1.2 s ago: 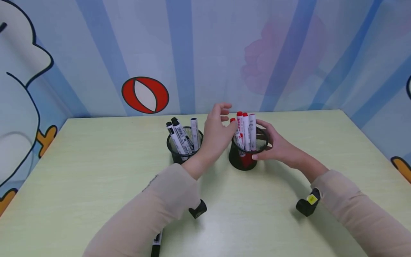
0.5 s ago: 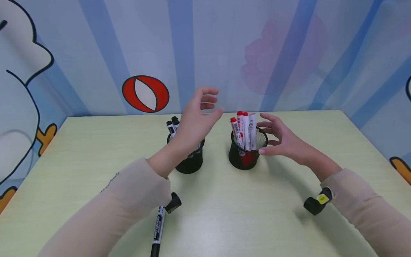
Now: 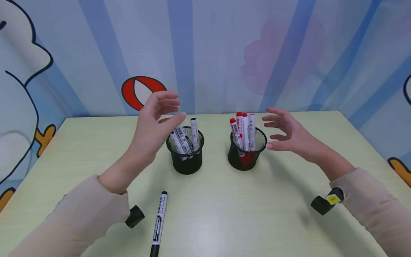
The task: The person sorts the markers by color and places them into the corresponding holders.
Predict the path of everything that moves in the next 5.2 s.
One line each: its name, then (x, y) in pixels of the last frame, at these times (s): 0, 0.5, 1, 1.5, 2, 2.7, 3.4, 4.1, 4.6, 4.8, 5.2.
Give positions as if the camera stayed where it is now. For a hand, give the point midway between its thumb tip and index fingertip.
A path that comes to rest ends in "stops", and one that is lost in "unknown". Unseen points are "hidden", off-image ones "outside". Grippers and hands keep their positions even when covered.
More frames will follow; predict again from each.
white marker with black cap: (159, 224) (159, 224) (159, 224) (159, 224) (159, 224) (159, 224) (159, 224) (161, 224) (165, 224) (167, 224) (170, 224)
left hand: (182, 107) (156, 122) (166, 138) (174, 142) (178, 142) (181, 144) (184, 144) stops
right hand: (261, 126) (263, 120) (249, 136) (222, 162) (199, 179) (181, 190) (167, 192) (166, 195) (168, 197) stops

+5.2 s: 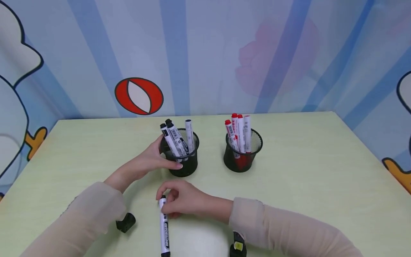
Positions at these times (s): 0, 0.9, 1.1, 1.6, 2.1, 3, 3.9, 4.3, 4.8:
white marker with black cap: (164, 228) (167, 220) (168, 214) (170, 202) (177, 196) (191, 157) (195, 123) (193, 129) (187, 144)
right hand: (164, 200) (167, 185) (168, 179) (173, 167) (179, 160) (195, 127) (203, 102) (196, 111) (186, 126)

